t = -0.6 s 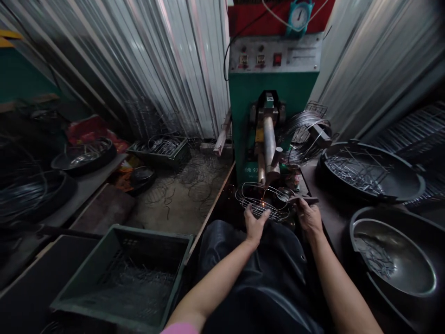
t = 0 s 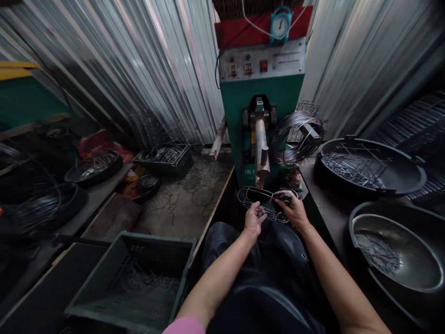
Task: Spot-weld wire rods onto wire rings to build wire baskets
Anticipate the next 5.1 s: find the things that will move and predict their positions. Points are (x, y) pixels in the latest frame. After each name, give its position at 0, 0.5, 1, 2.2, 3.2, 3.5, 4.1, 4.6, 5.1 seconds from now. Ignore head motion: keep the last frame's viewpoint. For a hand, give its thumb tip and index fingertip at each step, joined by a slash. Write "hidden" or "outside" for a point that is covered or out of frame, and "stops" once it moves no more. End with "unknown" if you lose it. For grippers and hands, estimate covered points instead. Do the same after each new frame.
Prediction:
round wire basket rack: (264, 203) (255, 201) (256, 201) (267, 207) (259, 217) (256, 214) (258, 216) (255, 203) (254, 199)
small dark metal hand tool: (282, 197) (269, 191) (268, 186) (281, 213) (272, 208) (270, 210) (262, 205) (276, 201) (273, 196)
left hand: (258, 202)/(258, 206) (250, 199)/(251, 203) (249, 195)/(250, 201) (278, 218)/(271, 213) (261, 220)/(254, 217) (259, 217)/(252, 216) (252, 217)/(246, 215) (259, 209)/(252, 208) (260, 206)/(253, 205)
right hand: (277, 199)/(277, 195) (265, 194)/(267, 190) (263, 189)/(266, 186) (287, 213)/(286, 208) (272, 214)/(272, 209) (273, 215)/(270, 209) (265, 214)/(263, 209) (271, 205)/(271, 200) (267, 198)/(269, 196)

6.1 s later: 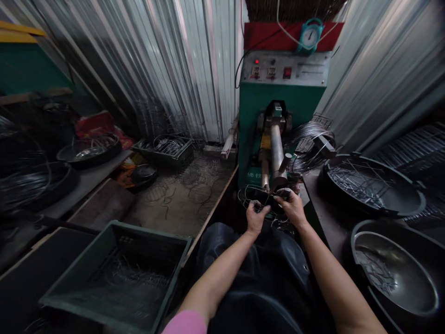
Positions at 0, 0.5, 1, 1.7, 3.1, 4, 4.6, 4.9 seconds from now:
round wire basket rack: (264, 204) (270, 207) (265, 206) (266, 208) (264, 238) (264, 227) (265, 219) (266, 208)
small dark metal hand tool: (282, 194) (310, 200) (303, 196) (297, 200) hidden hidden hidden hidden
left hand: (269, 207)/(262, 207) (263, 206)/(256, 205) (254, 203)/(248, 205) (256, 208)/(250, 208) (265, 235)/(264, 227) (264, 219)/(261, 216) (264, 205)/(262, 204) (266, 195)/(262, 194)
right hand: (274, 195)/(277, 194) (300, 198)/(300, 197) (290, 199)/(293, 194) (288, 202)/(291, 198) (280, 235)/(271, 226) (277, 216)/(272, 211) (278, 209)/(275, 205) (279, 200)/(277, 195)

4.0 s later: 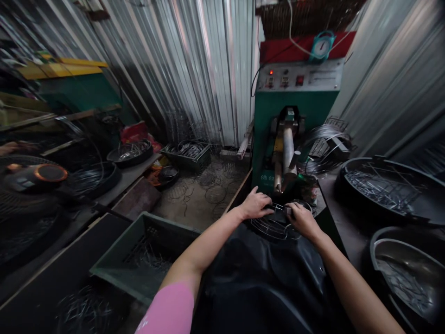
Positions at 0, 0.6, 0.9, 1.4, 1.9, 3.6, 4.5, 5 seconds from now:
round wire basket rack: (274, 221) (276, 215) (277, 205) (279, 205) (280, 207) (292, 220) (282, 207) (286, 206)
left hand: (274, 213)/(272, 209) (275, 201)/(273, 201) (277, 192)/(274, 191) (278, 190)/(275, 190) (269, 190)/(269, 185) unknown
right hand: (287, 212)/(283, 207) (289, 206)/(286, 203) (290, 198)/(288, 193) (290, 196)/(289, 193) (302, 206)/(304, 203) (366, 317)/(362, 309) (350, 262)/(350, 257) (318, 280)/(316, 271)

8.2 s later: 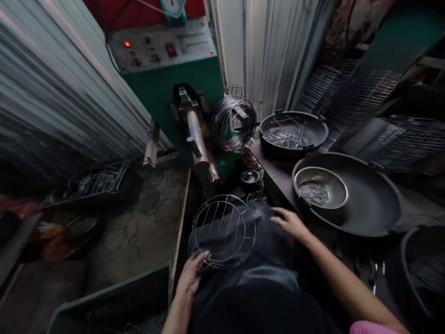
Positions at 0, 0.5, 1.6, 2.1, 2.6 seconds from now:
round wire basket rack: (223, 230) (221, 232) (215, 222) (221, 231) (230, 254)
steel bowl of short wire pieces: (321, 188) (321, 188) hidden hidden (297, 188)
left hand: (208, 253)/(204, 249) (207, 254)/(201, 250) (198, 248)/(196, 253) (204, 254)/(202, 258) (202, 266)/(189, 251)
right hand: (274, 215)/(271, 208) (316, 192)/(314, 186) unknown

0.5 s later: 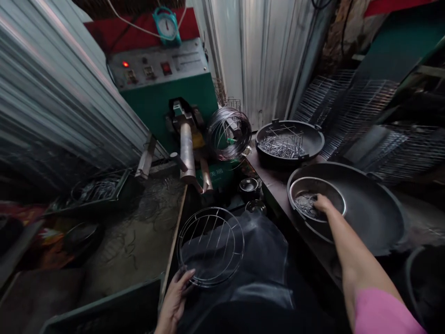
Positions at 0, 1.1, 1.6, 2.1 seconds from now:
round wire basket rack: (211, 246) (203, 236) (208, 246) (216, 272)
steel bowl of short wire pieces: (317, 199) hidden hidden (286, 204)
left hand: (194, 270)/(189, 266) (185, 263)/(183, 268) (189, 271)/(188, 275) (184, 285)/(174, 267)

